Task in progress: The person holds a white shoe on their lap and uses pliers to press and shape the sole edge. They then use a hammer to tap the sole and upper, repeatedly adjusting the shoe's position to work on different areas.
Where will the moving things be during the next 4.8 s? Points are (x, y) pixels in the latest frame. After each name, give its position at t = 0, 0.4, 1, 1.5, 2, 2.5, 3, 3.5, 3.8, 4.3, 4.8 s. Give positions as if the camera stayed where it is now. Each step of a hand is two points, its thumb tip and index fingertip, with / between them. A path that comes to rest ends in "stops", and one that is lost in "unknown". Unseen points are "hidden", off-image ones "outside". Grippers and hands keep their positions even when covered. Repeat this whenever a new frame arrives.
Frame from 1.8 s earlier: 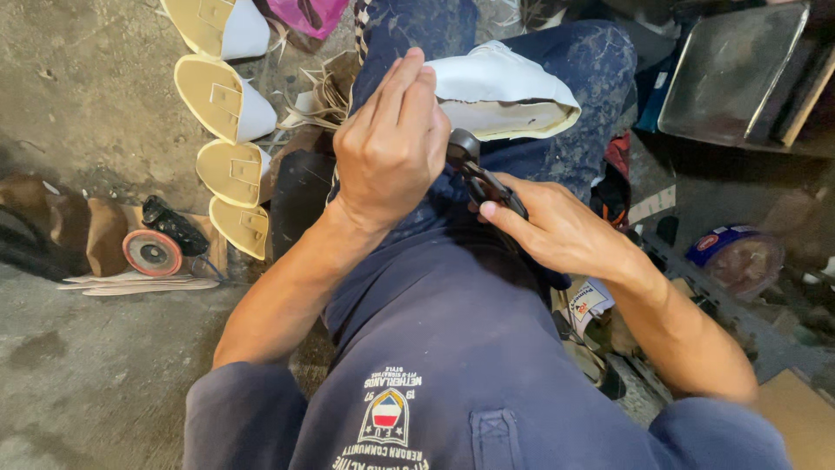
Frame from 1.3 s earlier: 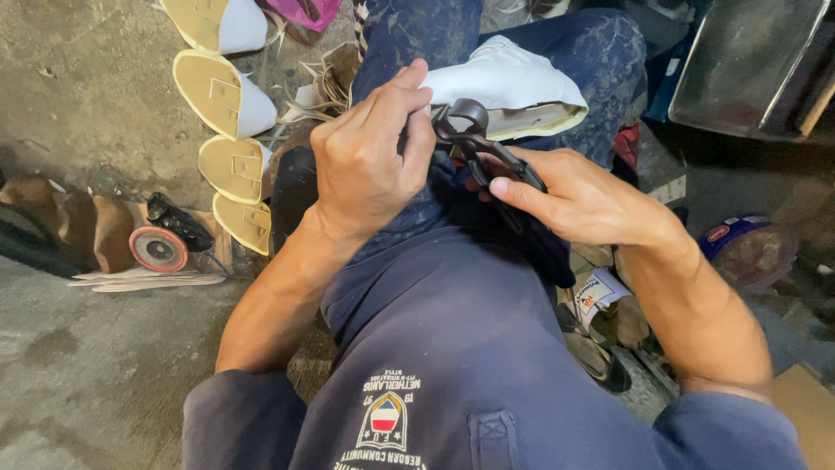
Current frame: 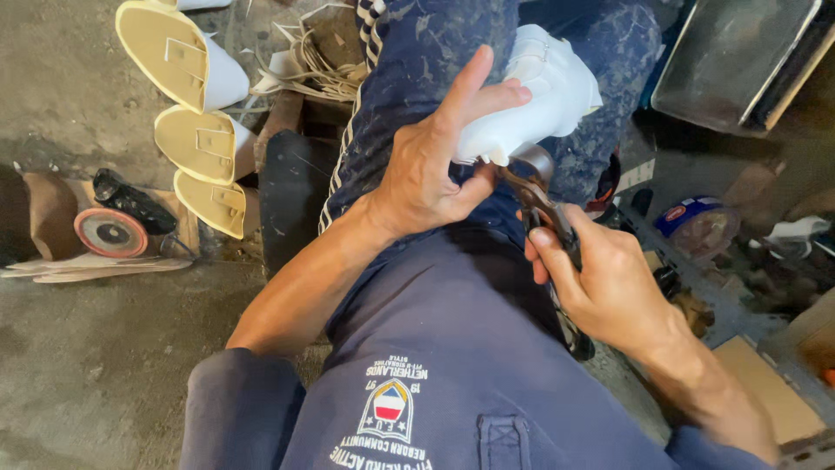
white shoe: (532, 97) (528, 85) (554, 122) (531, 91) (544, 72) (544, 63) (545, 78) (544, 78) (550, 70) (573, 74) (553, 97)
black-handled lasting pliers: (551, 228) (542, 204) (590, 252) (555, 208) (566, 192) (564, 174) (560, 192) (550, 194) (556, 182) (584, 154) (528, 198)
left hand: (489, 160)/(482, 70) (491, 153)/(478, 62) (515, 178)/(541, 150) (490, 155)/(520, 90) (499, 137)/(524, 73) (498, 130)/(517, 55) (472, 169)/(528, 78) (515, 125)/(526, 85) (507, 93)/(519, 47) (523, 94)/(532, 51) (519, 147)/(534, 102)
right hand: (540, 240)/(534, 244) (526, 217)/(515, 210) (582, 287)/(584, 257) (553, 235)/(548, 232) (550, 217)/(538, 198) (541, 198)/(536, 191) (546, 215)/(542, 212) (531, 206)/(540, 200) (530, 202)/(519, 190) (551, 180)/(549, 178) (494, 200)/(487, 214)

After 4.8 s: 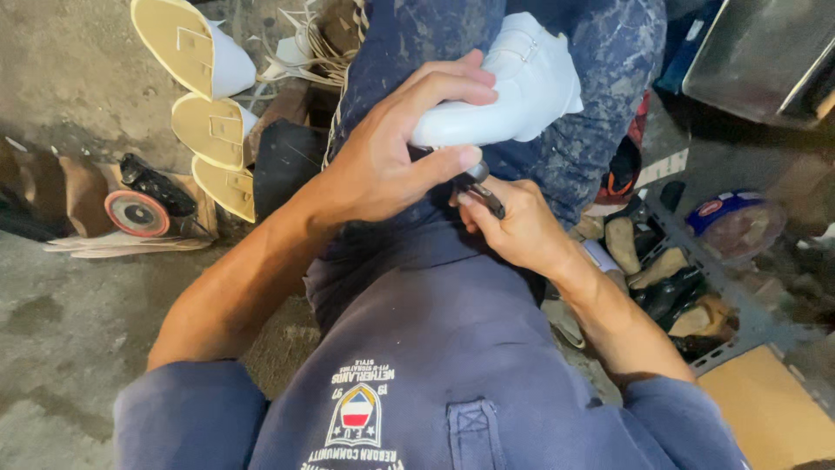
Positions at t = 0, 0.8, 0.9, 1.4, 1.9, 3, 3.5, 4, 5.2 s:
white shoe: (502, 91) (520, 116) (518, 115) (526, 112) (525, 105) (519, 104) (506, 101) (503, 94) (466, 161)
black-handled lasting pliers: (485, 197) (528, 224) stops
cobbler's hammer: hidden hidden hidden (818, 306) (552, 152) (632, 146) (560, 171) (547, 172) (716, 148)
left hand: (467, 145)/(485, 97) (480, 87)/(472, 45) (482, 82)/(476, 44) (495, 124)/(481, 48) (493, 117)/(473, 49) (487, 99)/(456, 1) (475, 108)/(436, 8) (470, 102)/(431, 1) (516, 224)/(517, 84)

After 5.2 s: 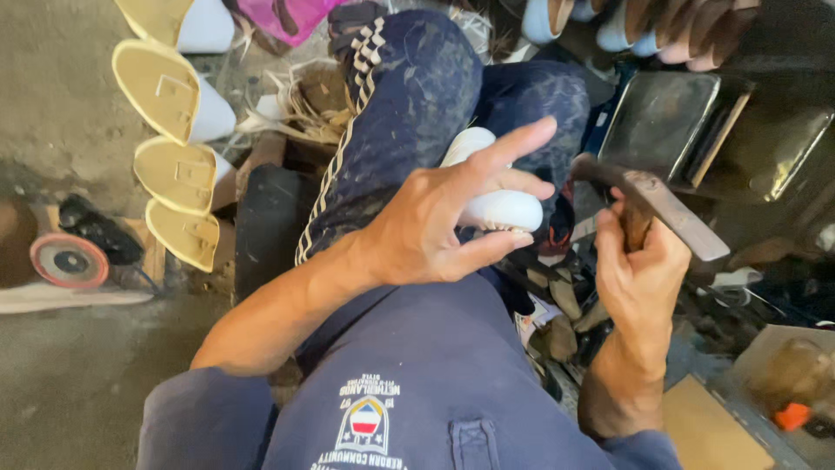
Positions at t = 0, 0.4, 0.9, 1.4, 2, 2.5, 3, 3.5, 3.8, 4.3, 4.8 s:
white shoe: (485, 189) (523, 219) (526, 211) (511, 192) (498, 184) (516, 195) (525, 156) (518, 163) (516, 164) (509, 158) (521, 163)
cobbler's hammer: (643, 198) (647, 275) (661, 295) (616, 264) (593, 257) (593, 229) (621, 223) (666, 186) (683, 151) (634, 175) (630, 193)
left hand: (520, 240)/(527, 135) (526, 257)/(549, 174) (522, 245)/(549, 161) (511, 222)/(507, 124) (486, 202)/(466, 99) (501, 242)/(507, 185) (493, 204)/(497, 115) (488, 213)/(476, 154) (489, 210)/(475, 152) (482, 209)/(468, 148) (499, 210)/(475, 154)
right hand: (607, 223)/(607, 207) (615, 282)/(612, 261) (630, 296)/(621, 274) (566, 261)/(569, 244) (554, 257)/(553, 244) (558, 222)/(540, 256) (595, 218)/(579, 243) (634, 186)/(623, 191) (646, 148)/(646, 134) (611, 179)/(614, 178) (591, 184)/(600, 181)

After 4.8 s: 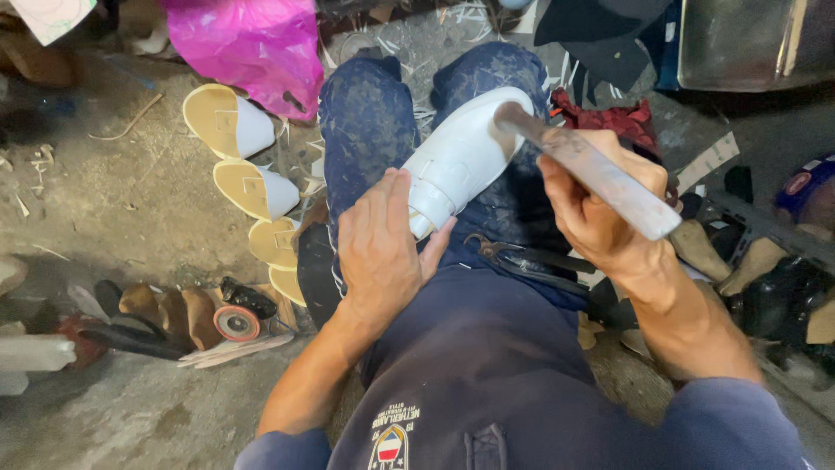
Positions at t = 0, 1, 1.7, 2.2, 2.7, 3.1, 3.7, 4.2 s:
white shoe: (457, 163) (460, 171) (453, 171) (460, 159) (433, 170) (430, 193) (422, 173) (426, 173)
cobbler's hammer: (574, 157) (549, 217) (586, 161) (663, 15) outside outside stops
left hand: (452, 217)/(404, 175) (453, 223)/(407, 176) (454, 222)/(407, 177) (457, 215)/(412, 169) (449, 213)/(442, 185) (394, 177)/(432, 140) (361, 160)/(431, 133) (366, 157)/(434, 132)
right hand: (532, 160)/(553, 147) (515, 211)/(539, 203) (539, 163)/(563, 163) (601, 62)/(607, 48) unknown

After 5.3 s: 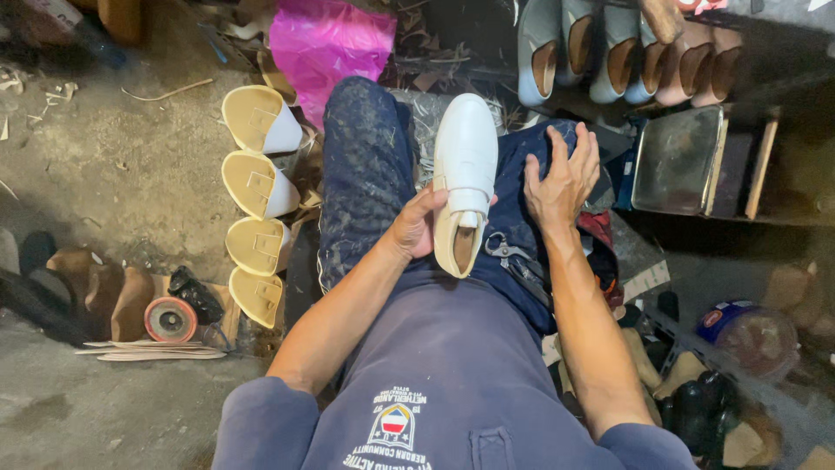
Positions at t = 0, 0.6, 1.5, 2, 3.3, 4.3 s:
white shoe: (465, 183) (468, 184) (491, 192) (512, 157) (488, 169) (496, 141)
black-handled lasting pliers: (522, 268) (522, 268) (549, 287) (536, 248) (521, 248) (535, 229)
left hand: (453, 195)/(467, 168) (455, 196)/(470, 168) (492, 155)/(490, 132) (507, 191)/(508, 100) (485, 201)/(480, 119) (503, 179)/(480, 81)
right hand: (529, 159)/(550, 131) (529, 157)/(550, 129) (563, 294)/(528, 277) (530, 262)/(525, 245) (511, 247)/(502, 247) (525, 241)/(515, 250)

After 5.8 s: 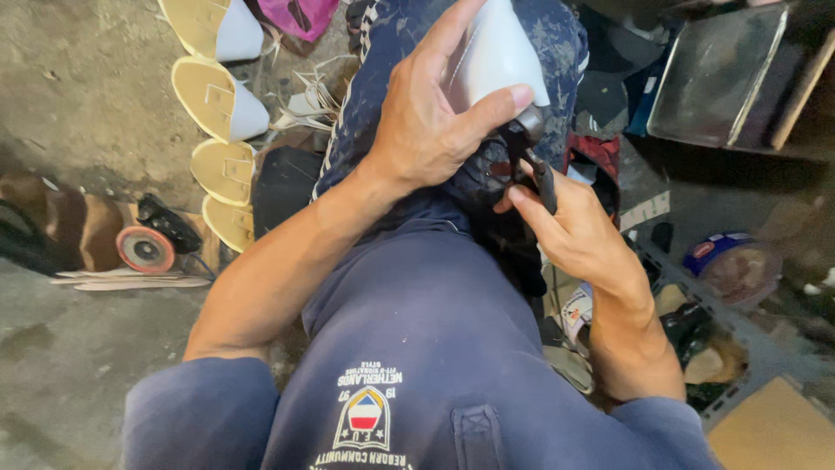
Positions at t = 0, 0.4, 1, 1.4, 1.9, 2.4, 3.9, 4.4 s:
white shoe: (498, 63) (472, 76) (456, 138) (462, 132) (483, 101) (480, 58) hidden hidden
black-handled lasting pliers: (535, 170) (522, 231) (520, 104) (565, 99) (599, 156) (507, 157) (528, 86) (523, 122)
left hand: (522, 91)/outside (507, 33)/outside (473, 73)/(485, 23) (478, 110)/(490, 24) (537, 42)/outside (444, 112)/(452, 47) unknown
right hand: (516, 187)/(507, 208) (507, 255)/(497, 214) (526, 146)/(552, 83) (535, 139)/(548, 72) (567, 168)/(564, 161) (496, 174)/(492, 172) (515, 109)/(518, 131) (514, 141)/(505, 152)

